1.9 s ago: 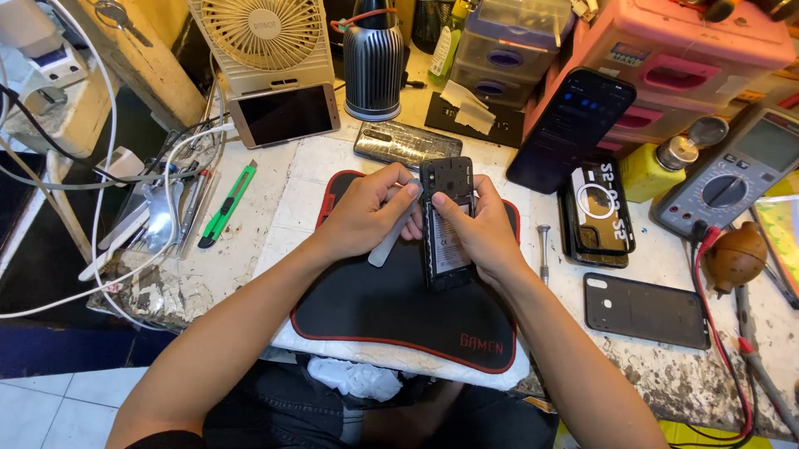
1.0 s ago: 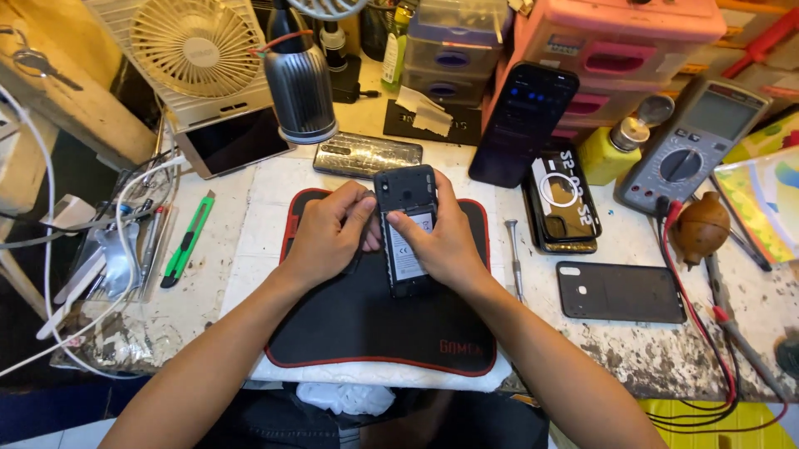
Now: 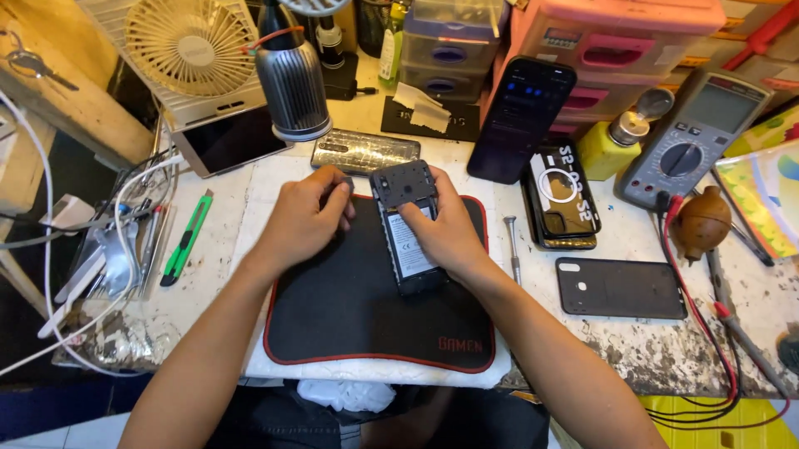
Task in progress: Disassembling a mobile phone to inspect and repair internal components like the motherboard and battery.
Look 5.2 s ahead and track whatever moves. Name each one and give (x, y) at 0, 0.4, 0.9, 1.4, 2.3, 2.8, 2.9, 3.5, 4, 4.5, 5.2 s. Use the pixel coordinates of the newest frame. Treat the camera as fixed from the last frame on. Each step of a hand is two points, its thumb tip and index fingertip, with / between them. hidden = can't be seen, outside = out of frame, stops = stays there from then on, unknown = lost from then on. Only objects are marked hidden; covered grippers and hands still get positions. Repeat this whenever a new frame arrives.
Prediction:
opened black phone with battery: (409, 228) (410, 230) (401, 240) (408, 258) (402, 270) (402, 269) (404, 270) stops
black plastic motherboard cover: (402, 183) (400, 187) (382, 182) (330, 147) (306, 152) (304, 160) (305, 161) (315, 163) (321, 161) stops
green phone motherboard: hidden hidden (389, 205) (376, 229) (369, 268) stops
left hand: (345, 184)/(352, 195) (326, 187)/(320, 156) (372, 202)/(377, 170) (314, 163)/(323, 146) (290, 164)/(299, 147) (298, 171)/(303, 154) (297, 173)/(302, 157) (297, 164)/(309, 160) (305, 166)/(313, 156) stops
right hand: (406, 204)/(413, 166) (402, 208)/(408, 167) (392, 210)/(398, 173) (383, 244)/(390, 202) (394, 306)/(370, 228) (392, 307)/(368, 229) (395, 308)/(371, 231) (395, 308)/(371, 233) (395, 309)/(370, 236) (397, 306)/(373, 239) (567, 107)/(575, 108)

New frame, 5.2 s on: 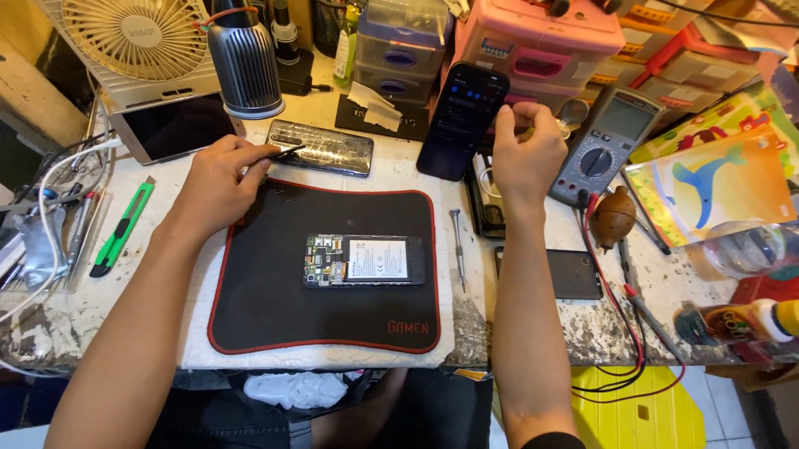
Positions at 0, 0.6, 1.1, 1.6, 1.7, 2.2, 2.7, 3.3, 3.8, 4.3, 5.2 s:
opened black phone with battery: (365, 261) (365, 261) (365, 261) (365, 261) (365, 261) (365, 261) (365, 260) (361, 263) (367, 260) (361, 191) (364, 210)
black plastic motherboard cover: (282, 152) (282, 155) (284, 154) (282, 149) (280, 148) (262, 143) (328, 147) (321, 148) stops
green phone motherboard: (326, 261) (326, 261) (326, 261) (326, 261) (326, 261) (326, 261) (329, 260) (328, 263) (336, 254) (351, 156) (361, 176)
left hand: (265, 159)/(271, 147) (265, 164)/(271, 150) (266, 162)/(272, 149) (266, 158)/(272, 146) (265, 156)/(271, 145) (248, 146)/(248, 138) (321, 141)/(326, 128) (250, 133)/(243, 133) (284, 150)/(285, 141) (330, 170)/(342, 151) (347, 200)/(361, 150)
right hand: (505, 110)/(511, 111) (485, 96)/(493, 98) (486, 95)/(495, 96) (488, 125)/(492, 122) (485, 133)/(494, 121) (372, 197)/(380, 203) (360, 215)/(375, 214) (371, 299)/(362, 228) (372, 292)/(370, 246) (348, 210)/(367, 166) (370, 177)/(364, 175)

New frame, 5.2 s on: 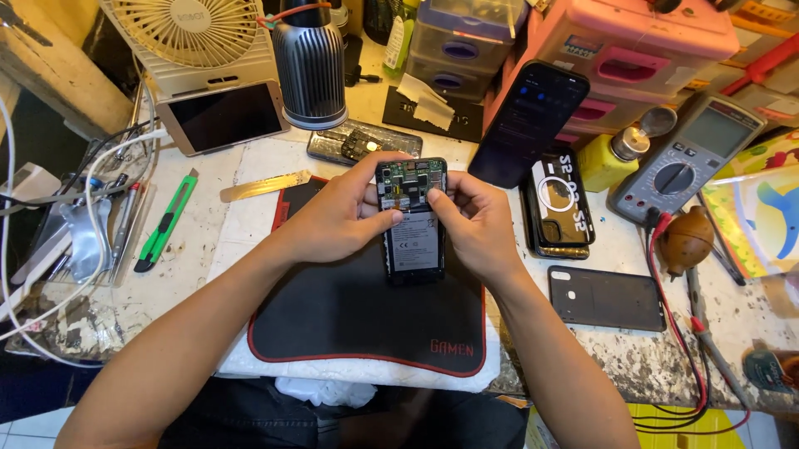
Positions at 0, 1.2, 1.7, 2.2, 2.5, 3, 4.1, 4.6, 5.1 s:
opened black phone with battery: (412, 221) (403, 233) (403, 240) (403, 238) (402, 240) (402, 245) (398, 246) (399, 240) (398, 235)
green phone motherboard: (411, 183) (398, 187) (406, 195) (404, 192) (406, 195) (405, 198) (397, 196) (401, 193) (399, 188)
left hand: (398, 213)/(417, 159) (395, 213)/(406, 160) (395, 220)/(412, 173) (393, 219)/(410, 170) (395, 221)/(415, 173) (397, 223)/(417, 175) (397, 223)/(415, 176) (393, 220)/(413, 171) (391, 215)/(407, 167)
right hand: (425, 190)/(418, 187) (424, 200)/(420, 194) (426, 210)/(425, 205) (427, 205)/(424, 203) (428, 207)/(425, 206) (427, 214)/(425, 210) (429, 215)/(429, 212) (427, 211)/(423, 202) (425, 210)/(418, 199)

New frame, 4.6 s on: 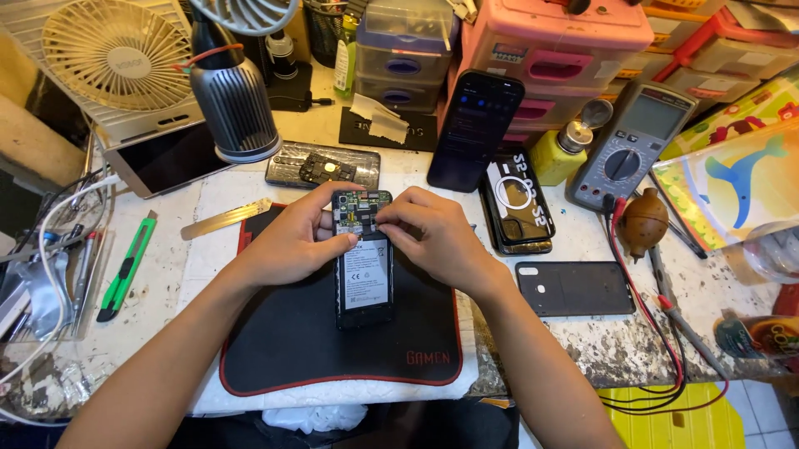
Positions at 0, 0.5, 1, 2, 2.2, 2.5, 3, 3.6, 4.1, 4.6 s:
opened black phone with battery: (363, 258) (361, 254) (362, 255) (360, 248) (368, 253) (369, 255) (367, 258) (371, 260) (360, 237) (362, 241)
left hand: (351, 241)/(367, 190) (349, 236)/(361, 186) (349, 238)/(363, 187) (350, 234)/(363, 181) (353, 241)/(363, 187) (353, 243)/(362, 189) (354, 245)/(365, 189) (356, 246)/(370, 194) (346, 225)/(358, 171) (352, 231)/(367, 177)
right hand: (383, 228)/(377, 219) (381, 226)/(373, 216) (383, 226)/(368, 217) (378, 221)/(369, 219) (367, 226)/(361, 223) (363, 227)/(360, 226) (360, 230)/(358, 228) (361, 236)/(362, 232) (376, 217)/(372, 169) (370, 218)/(362, 177)

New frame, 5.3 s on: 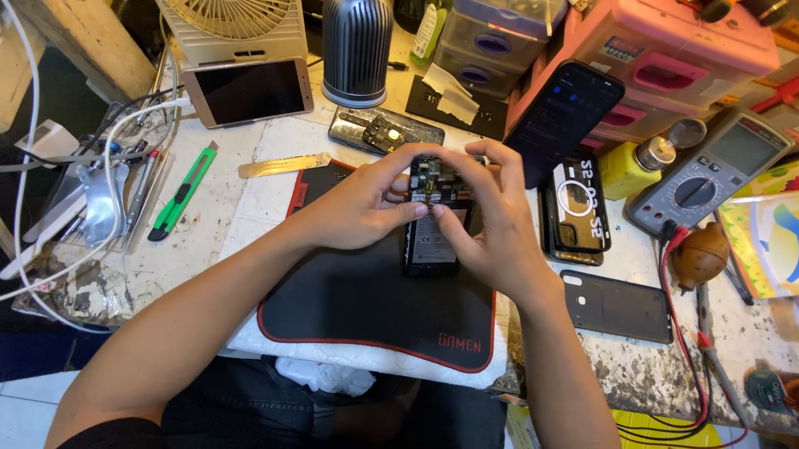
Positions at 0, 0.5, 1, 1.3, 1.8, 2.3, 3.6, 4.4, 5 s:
opened black phone with battery: (436, 217) (433, 199) (432, 202) (432, 202) (431, 201) (429, 212) (432, 220) (476, 211) (434, 240)
green phone motherboard: (437, 178) (436, 152) (436, 153) (433, 154) (415, 157) (421, 170) (432, 183) (364, 118) (374, 125)
left hand: (426, 205)/(454, 151) (417, 186)/(429, 118) (415, 184)/(422, 118) (415, 183)/(417, 127) (405, 163)/(411, 144) (412, 177)/(419, 165) (425, 182)/(429, 186) (361, 112)/(373, 105) (369, 118)/(377, 118)
right hand: (440, 206)/(444, 149) (424, 220)/(464, 134) (421, 218)/(460, 133) (422, 221)/(458, 137) (428, 217)/(451, 145) (439, 205)/(440, 159) (463, 200)/(441, 179) (498, 174)/(482, 156) (415, 260)/(428, 193)

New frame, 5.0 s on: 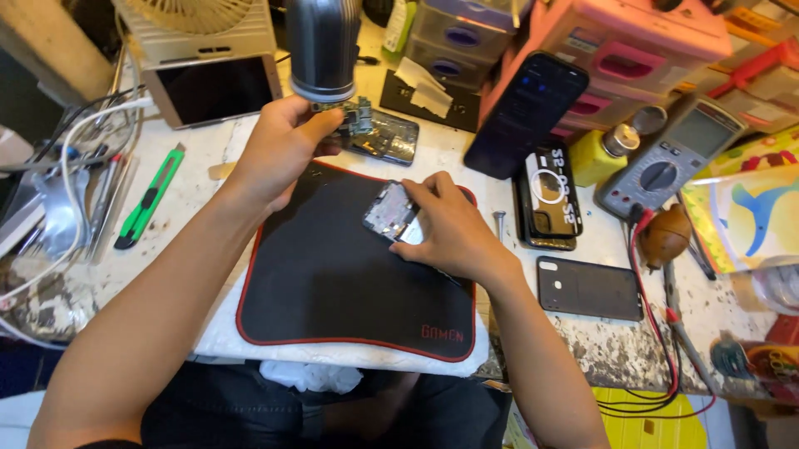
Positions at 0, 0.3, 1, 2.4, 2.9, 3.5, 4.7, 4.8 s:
opened black phone with battery: (412, 231) (417, 232) (428, 219) (487, 215) (551, 193) (547, 189) (558, 190) (558, 190)
green phone motherboard: (346, 117) (363, 131) (379, 164) (323, 113) (325, 110) (336, 116) (392, 165) (392, 166)
left hand: (341, 110)/(349, 110) (355, 130)/(358, 125) (375, 172)/(372, 159) (324, 108)/(321, 103) (325, 108)/(326, 99) (334, 116)/(334, 102) (381, 172)/(377, 127) (380, 173)/(376, 126)
right hand: (394, 252)/(404, 185) (403, 254)/(403, 186) (405, 238)/(440, 190) (465, 218)/(502, 179) (536, 185)/(567, 205) (531, 168)/(572, 178) (406, 180)/(404, 190) (406, 179)/(405, 189)

